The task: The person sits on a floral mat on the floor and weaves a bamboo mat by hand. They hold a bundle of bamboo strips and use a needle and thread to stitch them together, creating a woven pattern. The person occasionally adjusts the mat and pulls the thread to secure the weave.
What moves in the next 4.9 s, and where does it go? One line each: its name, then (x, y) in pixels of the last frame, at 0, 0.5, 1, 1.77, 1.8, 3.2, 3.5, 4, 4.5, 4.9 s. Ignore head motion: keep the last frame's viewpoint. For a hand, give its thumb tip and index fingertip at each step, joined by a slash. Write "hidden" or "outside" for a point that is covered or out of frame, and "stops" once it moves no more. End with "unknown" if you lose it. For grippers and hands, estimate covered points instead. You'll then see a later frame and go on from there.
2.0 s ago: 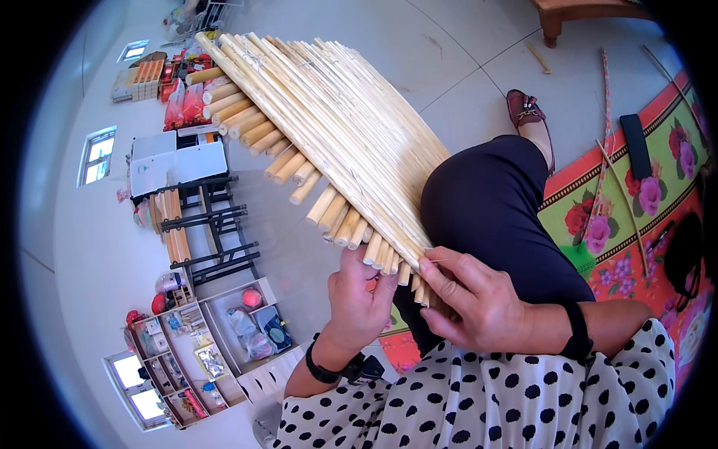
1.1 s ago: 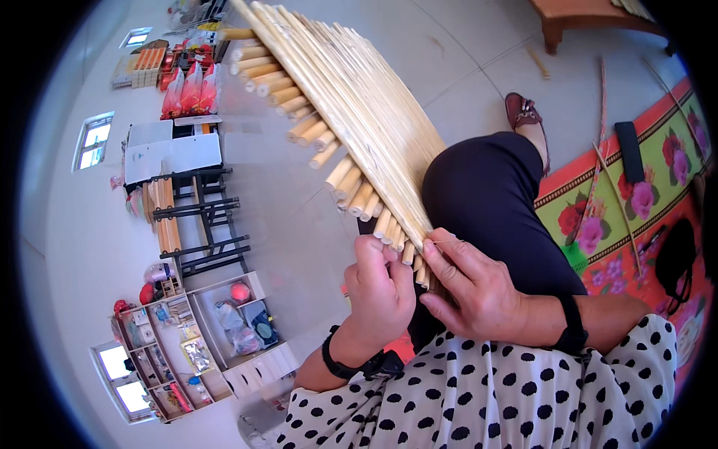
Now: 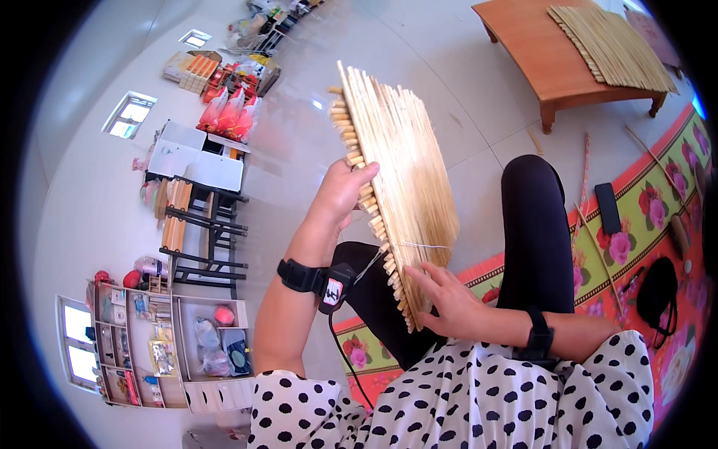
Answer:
stitched bamboo stick mat: (404, 185) (347, 168) (308, 140) (458, 123) (460, 129) (432, 156) (434, 152) (416, 160) (405, 157) (409, 155)
needle with white thread: (376, 258) (355, 272) (365, 273) hidden hidden hidden hidden hidden hidden hidden
left hand: (377, 166)/(379, 155) (288, 220)/(290, 204) (275, 277)/(277, 239) (426, 251)/(412, 214) (433, 252)/(415, 211) (498, 267)/(471, 221) (495, 268)/(475, 218) (450, 223)/(429, 196) (411, 210)/(403, 207) (414, 209)/(404, 207)
right hand: (426, 313)/(412, 267) (423, 308)/(416, 294) (440, 209)/(412, 200) (497, 114)/(502, 115) (496, 117)/(502, 120) (450, 136)/(470, 138) (471, 135)/(493, 146) (467, 147)/(473, 144) (452, 215)/(459, 201) (430, 212)/(447, 216)

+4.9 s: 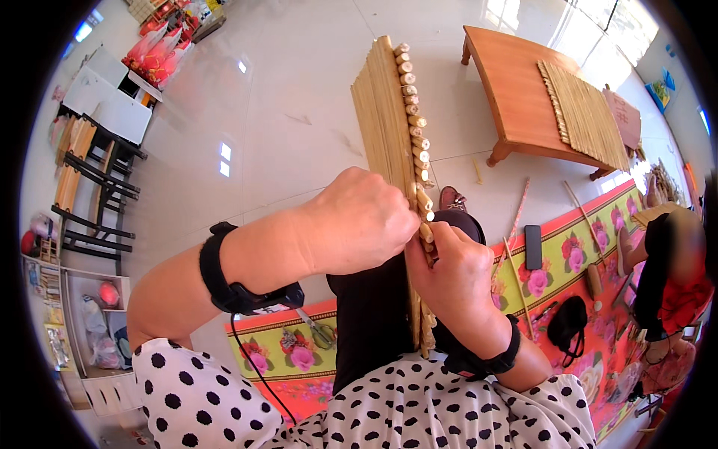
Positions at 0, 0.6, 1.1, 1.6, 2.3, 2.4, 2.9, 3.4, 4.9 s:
stitched bamboo stick mat: (402, 163) (405, 176) (390, 181) (412, 179) (406, 180) (404, 178) (395, 159) (396, 156) (383, 151)
needle with white thread: hidden (385, 235) (393, 243) (371, 220) (392, 230) (395, 232) (322, 257) (349, 263) (369, 253)
left hand: (391, 230)/(381, 226) (353, 233)/(333, 225) (354, 248)/(353, 245) (298, 234)/(295, 219) (396, 239)/(391, 228) (398, 238)/(392, 233) (300, 268)/(296, 277) (346, 268)/(344, 252) (376, 296)/(353, 286)
right hand: (410, 238)/(430, 246) (407, 242)/(429, 249) (398, 250)/(419, 258) (414, 242)/(434, 245) (411, 248)/(427, 242) (409, 250)/(426, 243) (396, 266)/(413, 233) (396, 267)/(414, 228) (403, 247)/(415, 230)

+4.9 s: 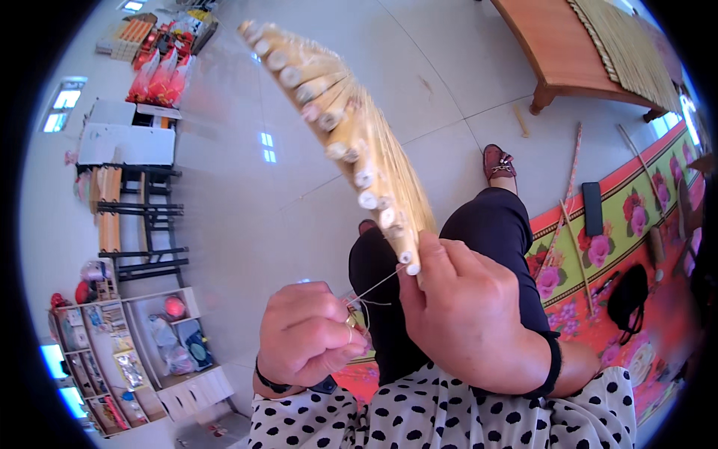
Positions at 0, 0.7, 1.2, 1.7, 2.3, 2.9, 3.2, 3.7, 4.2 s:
stitched bamboo stick mat: (365, 157) (372, 174) (369, 173) (386, 200) (386, 200) (386, 200) (386, 200) (386, 200) (414, 166)
needle with white thread: (365, 296) (405, 233) (407, 235) (365, 253) (367, 256) (398, 361) (419, 377) (242, 313) (417, 257)
left hand: (371, 350)/(347, 338) (417, 259)/(391, 269) (419, 271)/(383, 285) (324, 247)/(328, 233) (367, 275)/(360, 273) (410, 376)/(395, 378) (402, 375)/(385, 381) (259, 334)/(258, 327) (404, 277)/(392, 275)
right hand: (414, 274)/(426, 253) (439, 241)/(469, 246) (441, 233)/(463, 243) (508, 244)/(517, 227) (529, 289)/(527, 275) (423, 377)/(399, 351) (434, 375)/(426, 371) (511, 290)/(504, 262) (473, 283)/(485, 232)

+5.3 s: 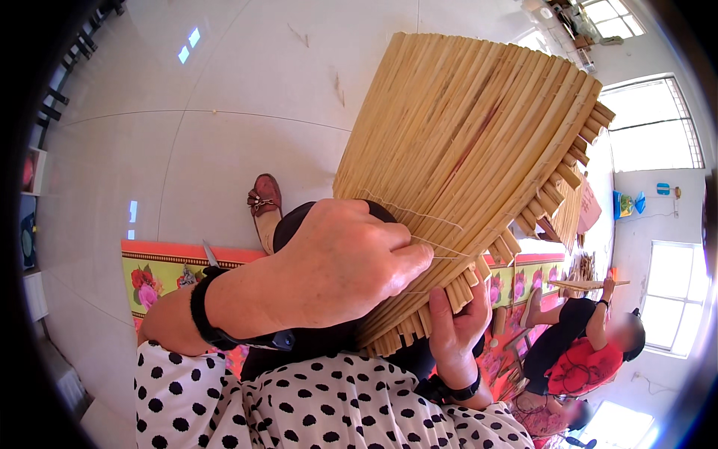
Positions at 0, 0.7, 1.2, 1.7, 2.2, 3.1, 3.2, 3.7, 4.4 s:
stitched bamboo stick mat: (454, 168) (457, 169) (459, 171) (425, 152) (389, 130) (388, 121) (384, 122) (388, 120) (410, 118)
needle with white thread: (442, 251) (442, 252) (443, 252) (385, 238) hidden hidden hidden hidden hidden
left hand: (402, 268)/(415, 257) (398, 266)/(415, 255) (396, 268)/(414, 256) (350, 242)/(370, 237) (314, 247)/(328, 239) (333, 241)/(346, 239) (345, 238)/(357, 235) (344, 246)/(356, 235) (378, 239)/(402, 230)
right hand: (432, 292)/(454, 260) (431, 291)/(453, 260) (429, 292)/(449, 262) (378, 293)/(430, 235) (369, 312)/(422, 233) (372, 307)/(427, 226) (369, 306)/(422, 226) (377, 308)/(424, 228) (392, 274)/(419, 243)

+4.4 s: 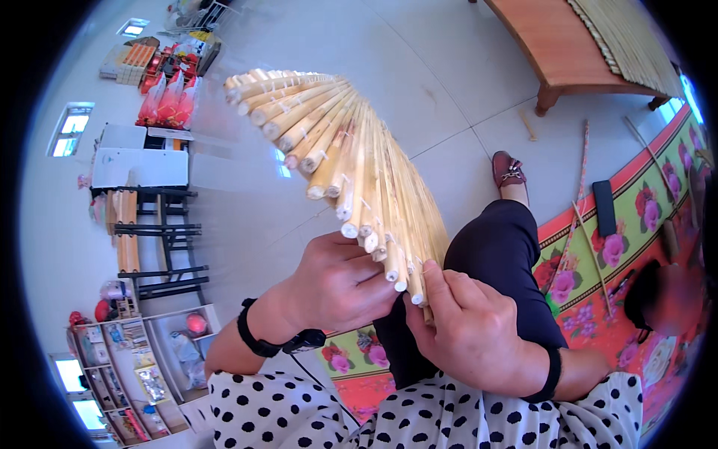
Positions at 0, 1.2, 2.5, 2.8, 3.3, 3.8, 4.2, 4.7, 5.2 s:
stitched bamboo stick mat: (361, 174) (423, 165) (390, 185) (325, 203) (338, 195) (339, 196) (339, 193) (343, 192) (345, 187)
needle with white thread: hidden (429, 274) (404, 280) (338, 308) hidden hidden hidden hidden hidden
left hand: (387, 287)/(393, 276) (407, 293)/(414, 272) (376, 296)/(381, 286) (337, 310)/(338, 302) (330, 308)/(341, 296) (344, 308)/(348, 290) (346, 307)/(351, 293) (344, 305)/(347, 290) (346, 297)/(353, 285)
right hand: (419, 307)/(430, 271) (477, 281)/(479, 255) (434, 311)/(427, 260) (396, 331)/(387, 273) (403, 330)/(390, 266) (405, 329)/(391, 266) (402, 333)/(390, 268) (405, 339)/(395, 267) (408, 338)/(395, 267)

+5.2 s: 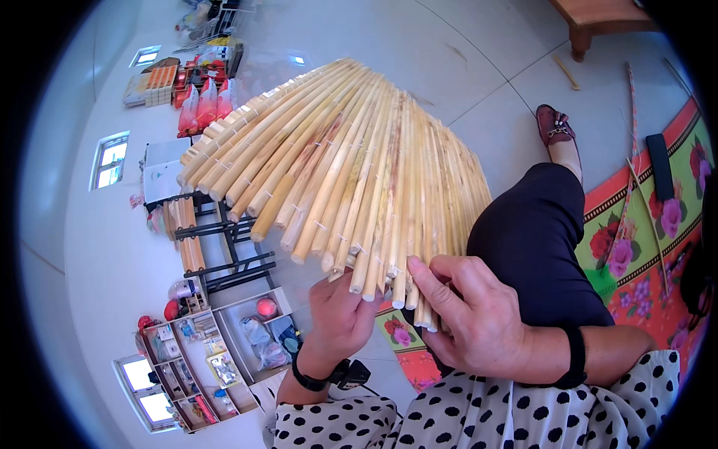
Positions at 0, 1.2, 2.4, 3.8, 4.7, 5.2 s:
stitched bamboo stick mat: (359, 177) (370, 188) (328, 135) (480, 210) (482, 213) (489, 215)
needle with white thread: hidden (390, 294) hidden (536, 249) (537, 263) (474, 282)
left hand: (375, 286)/(381, 274) (265, 207)/(214, 193) (317, 282)/(298, 265) (534, 280)/(529, 263) (539, 271)/(530, 269) (458, 284)/(459, 277)
right hand: (438, 326)/(415, 257) (432, 299)/(413, 248) (479, 251)/(456, 201) (531, 179)/(541, 167) (548, 263)/(570, 268) (552, 257)/(571, 266)

